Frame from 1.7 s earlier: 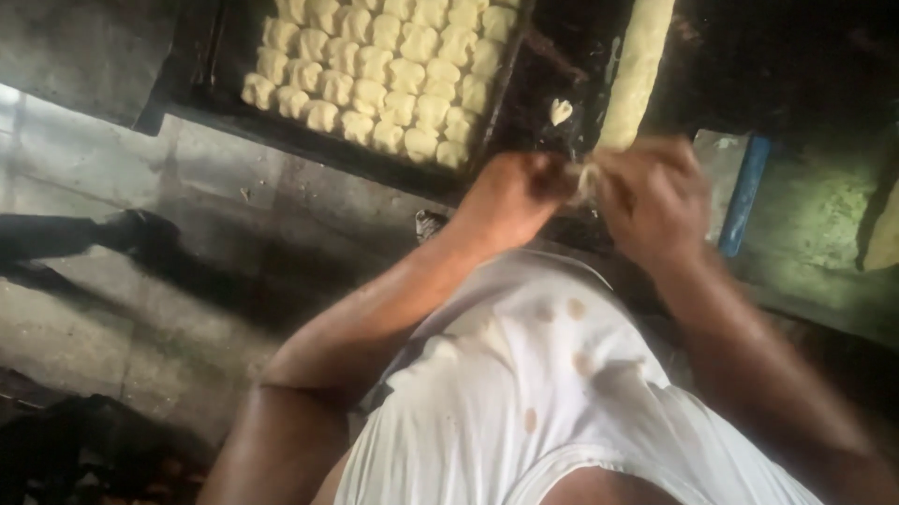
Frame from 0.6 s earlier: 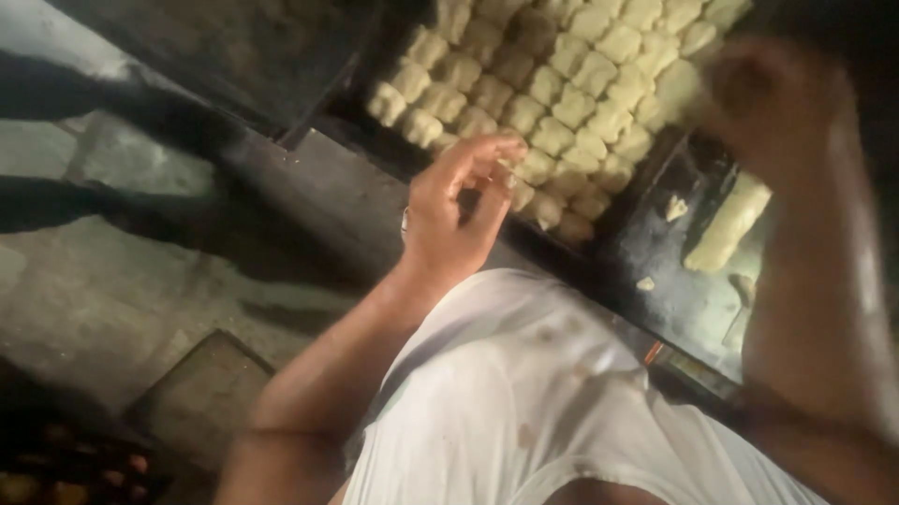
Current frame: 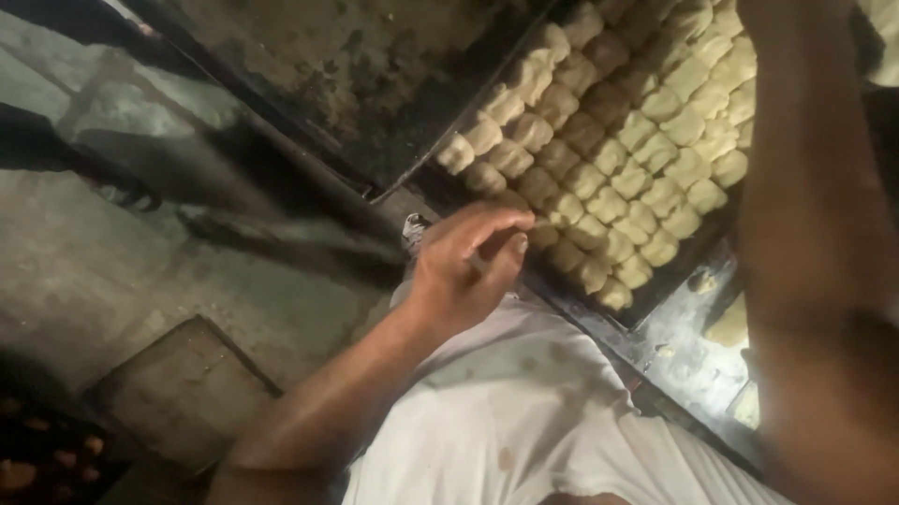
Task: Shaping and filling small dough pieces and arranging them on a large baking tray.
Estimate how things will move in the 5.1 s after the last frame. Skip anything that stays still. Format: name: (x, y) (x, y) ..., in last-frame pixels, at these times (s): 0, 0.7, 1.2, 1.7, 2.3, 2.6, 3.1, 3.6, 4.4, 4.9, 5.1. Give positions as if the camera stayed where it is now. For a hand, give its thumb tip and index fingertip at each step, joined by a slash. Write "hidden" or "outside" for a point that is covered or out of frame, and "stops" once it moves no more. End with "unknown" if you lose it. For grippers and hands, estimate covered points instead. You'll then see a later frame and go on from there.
blue-handled dough scraper: (829, 425) (829, 425) (878, 310) (855, 345) stops
long dough strip: (730, 323) (730, 323) (730, 323) (819, 331) outside outside outside outside outside outside outside
left hand: (521, 239)/(525, 217) (595, 293)/(600, 281) (635, 324)/(639, 311) (663, 339)/(681, 297) (638, 340)/(667, 323) (696, 385)/(703, 375) (718, 396)/(717, 387) (710, 390)/(704, 382) (672, 380)/(679, 353) (663, 361)/(668, 356) (680, 361)/(691, 352)

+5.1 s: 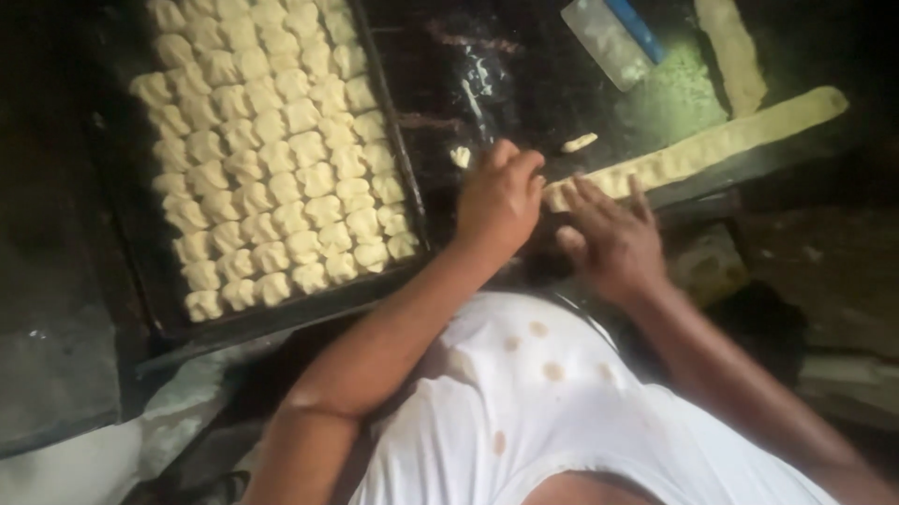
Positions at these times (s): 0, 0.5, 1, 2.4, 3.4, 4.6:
blue-handled dough scraper: (614, 35) outside (578, 169) (797, 88) (596, 37) (502, 42)
long dough strip: (694, 151) (629, 148) (629, 148) hidden hidden hidden
small dough piece: hidden hidden hidden (490, 194) (481, 196) (463, 175)
left hand: (541, 184)/(541, 169) (553, 213)/(552, 191) (505, 197)/(506, 178) (467, 189)/(456, 171) (477, 198)/(478, 179) (459, 189)/(444, 156)
right hand: (559, 241)/(560, 201) (591, 11)/outside (598, 139)/(620, 99) (818, 73)/(831, 57) outside (490, 172)/(485, 166)

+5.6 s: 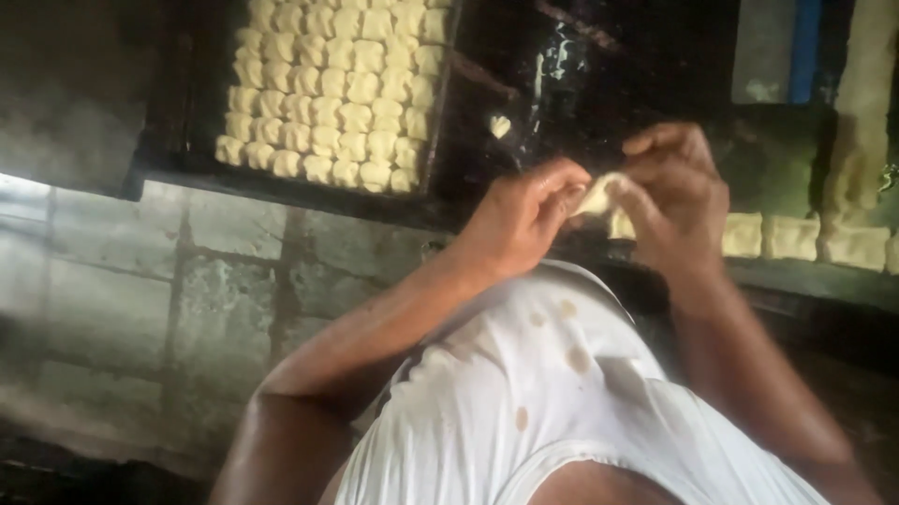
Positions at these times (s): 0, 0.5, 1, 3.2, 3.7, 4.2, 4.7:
small dough piece: (600, 195) (589, 193) (558, 191) hidden hidden hidden hidden
small dough piece: (622, 224) hidden hidden hidden (660, 234) (475, 211) (478, 190)
heart-shaped dough scrap: (500, 126) (500, 126) (500, 126) (500, 126) (500, 126) (489, 150) (511, 287)
left hand: (580, 196)/(582, 182) (582, 216)/(584, 180) (545, 196)/(555, 182) (377, 181)/(372, 161) (482, 202)/(483, 180) (482, 222)/(486, 209) (482, 202)/(476, 169)
right hand: (603, 192)/(612, 191) (591, 188)/(608, 172) (571, 182)/(565, 180) unknown

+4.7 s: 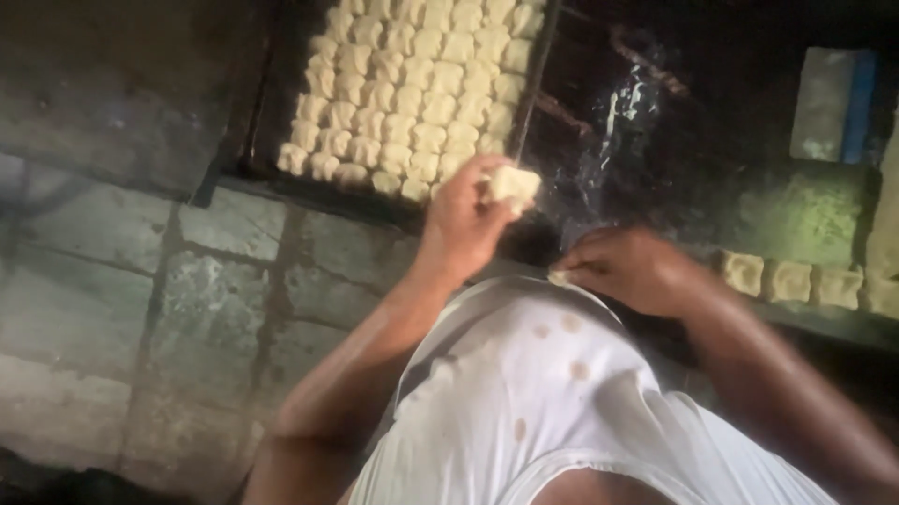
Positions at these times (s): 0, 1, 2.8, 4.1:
small dough piece: (513, 187) (633, 211) (574, 206) (593, 212)
left hand: (518, 198)/(513, 166) (618, 228)/(615, 220) (579, 209)/(581, 190) (576, 213)/(559, 152)
right hand: (572, 275)/(567, 264) (635, 213)/(634, 187) outside (609, 199)/(620, 176)

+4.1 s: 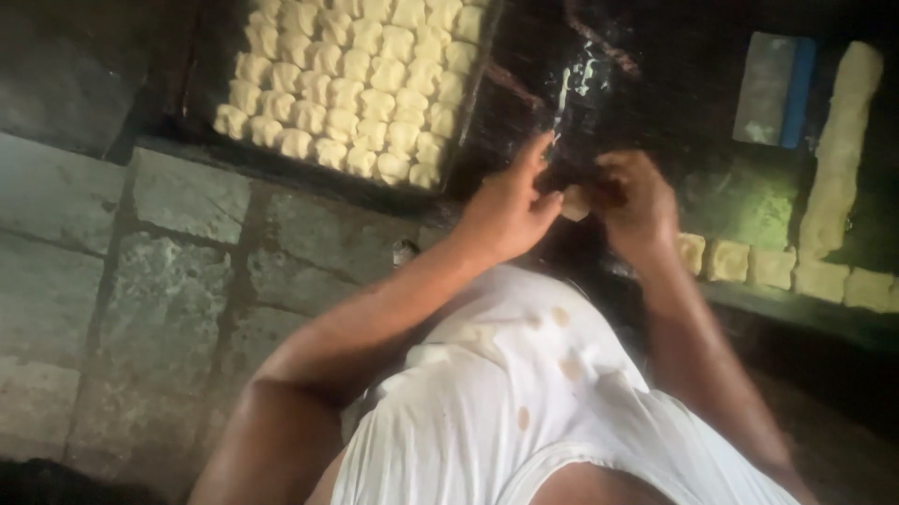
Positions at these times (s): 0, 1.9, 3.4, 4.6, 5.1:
small dough piece: (688, 254) hidden (666, 275) (606, 222) (602, 227)
soft pale lump of filling: outside outside outside outside (880, 179)
left hand: (559, 202)/(545, 138) (376, 197)/(372, 175) (643, 283)/(643, 256) (587, 233)/(588, 217) (584, 237)/(587, 222)
right hand: (591, 189)/(603, 166) outside (659, 291)/(661, 278) unknown

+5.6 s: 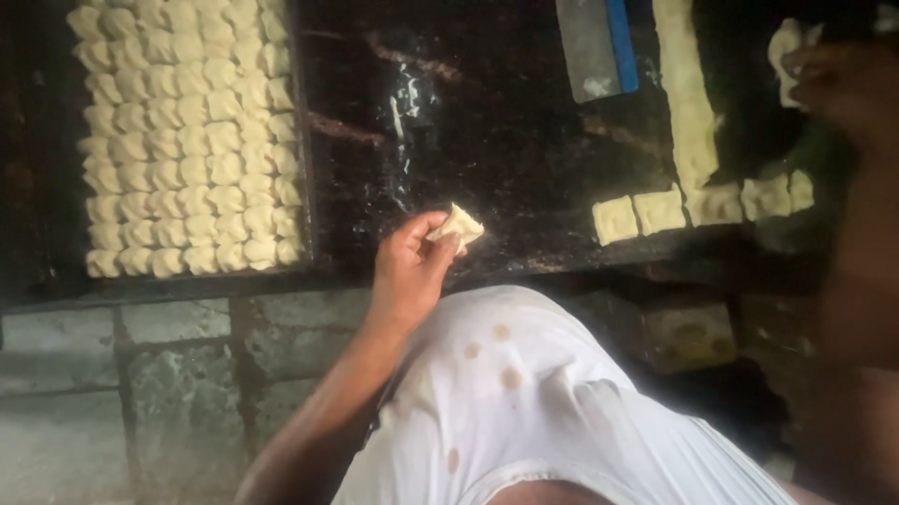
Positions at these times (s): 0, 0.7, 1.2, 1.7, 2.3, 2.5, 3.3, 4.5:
small dough piece: (458, 226) (449, 229) (445, 236) (586, 173) (772, 60) (774, 65) (772, 30) (453, 219)
soft pale lump of filling: (789, 59) (819, 64) (841, 68) (818, 42) (785, 106) (787, 125) outside hidden
left hand: (458, 237)/(462, 222) (447, 238)/(453, 225) (443, 246)/(449, 233) (580, 187)/(583, 165) (772, 58)/(772, 37) (771, 59)/(776, 34) (766, 39)/(766, 19) (445, 228)/(445, 204)

